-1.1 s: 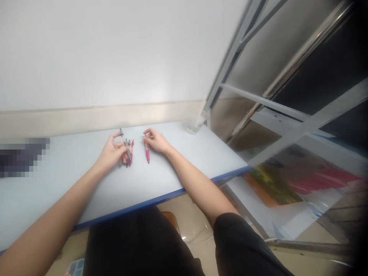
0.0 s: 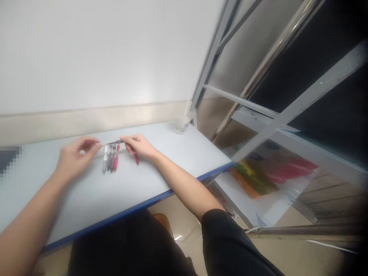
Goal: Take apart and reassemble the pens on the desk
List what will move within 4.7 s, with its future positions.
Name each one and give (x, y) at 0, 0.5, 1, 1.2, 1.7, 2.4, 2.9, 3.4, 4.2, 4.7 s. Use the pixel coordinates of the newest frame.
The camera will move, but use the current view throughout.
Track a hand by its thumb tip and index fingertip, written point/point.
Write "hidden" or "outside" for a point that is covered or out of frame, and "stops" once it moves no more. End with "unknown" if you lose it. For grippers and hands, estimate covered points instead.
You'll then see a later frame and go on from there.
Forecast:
black and clear pen: (113, 143) (122, 148) (123, 148) (122, 148) (124, 151) (121, 148) (121, 147) (120, 140) (121, 140) (120, 146)
left hand: (102, 145)/(97, 144) (112, 151)/(108, 166) (116, 153)/(116, 159) (116, 153)/(112, 164) (118, 152)/(110, 170) (114, 153)/(108, 164) (113, 151)/(111, 157) (112, 150)/(111, 151) (112, 152)/(117, 151) (115, 153)/(118, 152)
right hand: (117, 137)/(131, 151) (116, 143)/(130, 154) (114, 142)/(132, 152) (119, 141)/(134, 149) (119, 153)/(130, 155) (121, 149)/(127, 148) (123, 143)/(130, 144) (128, 132)/(131, 128) (130, 134)/(129, 131) (124, 143)/(126, 143)

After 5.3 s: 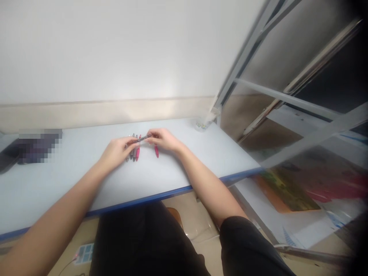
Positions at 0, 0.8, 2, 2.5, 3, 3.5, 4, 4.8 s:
black and clear pen: (141, 139) (140, 142) (142, 145) (146, 150) (150, 143) (157, 140) stops
left hand: (139, 143)/(139, 143) (139, 144)/(141, 143) (137, 142)/(139, 143) (139, 142)/(147, 140) (141, 143)/(146, 136) (144, 146)/(134, 150) (143, 149)/(137, 147) (141, 147)/(138, 148)
right hand: (143, 141)/(149, 143) (140, 141)/(147, 148) (139, 140)/(149, 152) (139, 132)/(138, 133) (145, 127)/(148, 126) (152, 122)/(154, 123) (154, 118)/(159, 122) (154, 118)/(158, 122)

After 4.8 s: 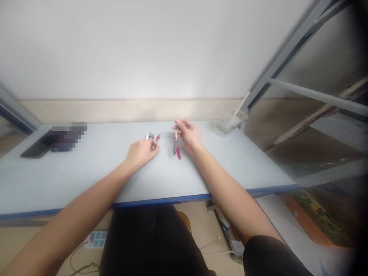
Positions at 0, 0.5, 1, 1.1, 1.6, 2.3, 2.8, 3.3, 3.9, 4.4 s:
black and clear pen: (175, 140) (179, 139) (182, 139) (182, 140) (183, 144) (179, 147) (173, 148) (170, 148) (170, 149) (173, 152)
red and clear pen: (156, 143) (156, 144) (156, 143) (157, 142) (156, 142) (153, 138) stops
left hand: (157, 147)/(154, 147) (157, 147)/(154, 148) (158, 148)/(154, 148) (158, 148)/(154, 148) (157, 148)/(153, 149) (157, 143)/(153, 147) (155, 139)/(152, 142) (151, 138)/(148, 141) (152, 141)/(148, 138) (152, 137)/(145, 131)
right hand: (174, 119)/(176, 123) (178, 116)/(179, 121) (172, 119)/(175, 125) (172, 119)/(175, 127) (170, 121)/(177, 126) (170, 126)/(173, 126) (170, 132)/(170, 131) (167, 140)/(171, 136) (166, 140)/(166, 137) (162, 139)/(160, 136)

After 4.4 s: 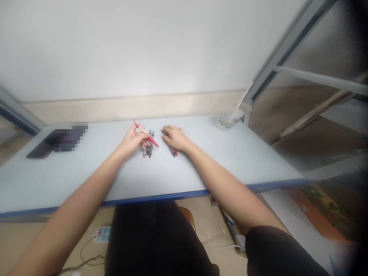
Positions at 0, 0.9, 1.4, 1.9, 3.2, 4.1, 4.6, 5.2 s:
red and clear pen: (146, 133) (156, 130) (159, 135) (160, 134) (160, 129) (158, 135) (159, 136) (163, 146)
left hand: (151, 135)/(144, 129) (152, 132)/(148, 131) (153, 134)/(151, 145) unknown
right hand: (162, 136)/(160, 133) (162, 120)/(173, 139) (159, 135)/(171, 137) (162, 135)/(168, 137) (172, 119)/(175, 117) (164, 126)/(172, 137) (165, 132)/(172, 139) (155, 142)/(159, 145)

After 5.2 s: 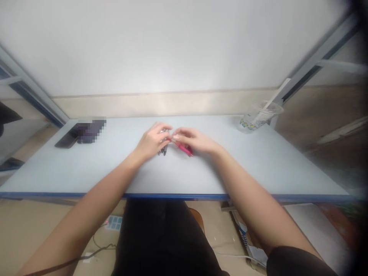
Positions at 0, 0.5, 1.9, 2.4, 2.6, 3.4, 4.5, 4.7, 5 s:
red and clear pen: (179, 145) (179, 142) (181, 134) (181, 133) (181, 134) (181, 136) (171, 143) (173, 143) (179, 149)
black and clear pen: (165, 150) (165, 150) (168, 136) (170, 137) (169, 137) (167, 130) stops
left hand: (170, 137)/(170, 141) (171, 136)/(175, 128) (168, 141)/(165, 145) (168, 143)/(165, 146) (168, 143)/(164, 147) (166, 132)/(163, 139) (163, 131)/(161, 139) (162, 131)/(162, 138) (164, 133)/(164, 138)
right hand: (172, 140)/(175, 143) (181, 142)/(173, 126) (182, 132)/(181, 117) (182, 130)/(183, 118) (181, 131)/(181, 119) (181, 132)/(178, 121) (179, 136)/(171, 132) (173, 135)/(169, 131) (172, 142)/(170, 137)

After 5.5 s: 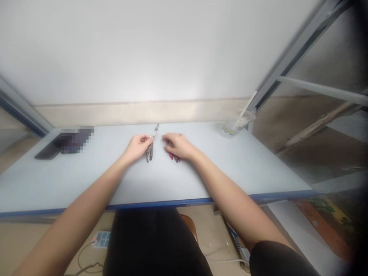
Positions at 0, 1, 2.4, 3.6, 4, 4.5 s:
black and clear pen: (154, 136) (157, 136) (159, 145) (164, 135) (163, 135) (159, 149)
left hand: (155, 139)/(151, 144) (151, 135)/(148, 135) (155, 143)/(146, 155) (155, 143)/(154, 147) (155, 143)/(154, 148) (157, 144)/(155, 152)
right hand: (166, 146)/(162, 142) (163, 130)/(173, 143) (162, 144)/(166, 146) (175, 126)/(175, 126) (173, 129)/(173, 127) (163, 137)/(174, 147)

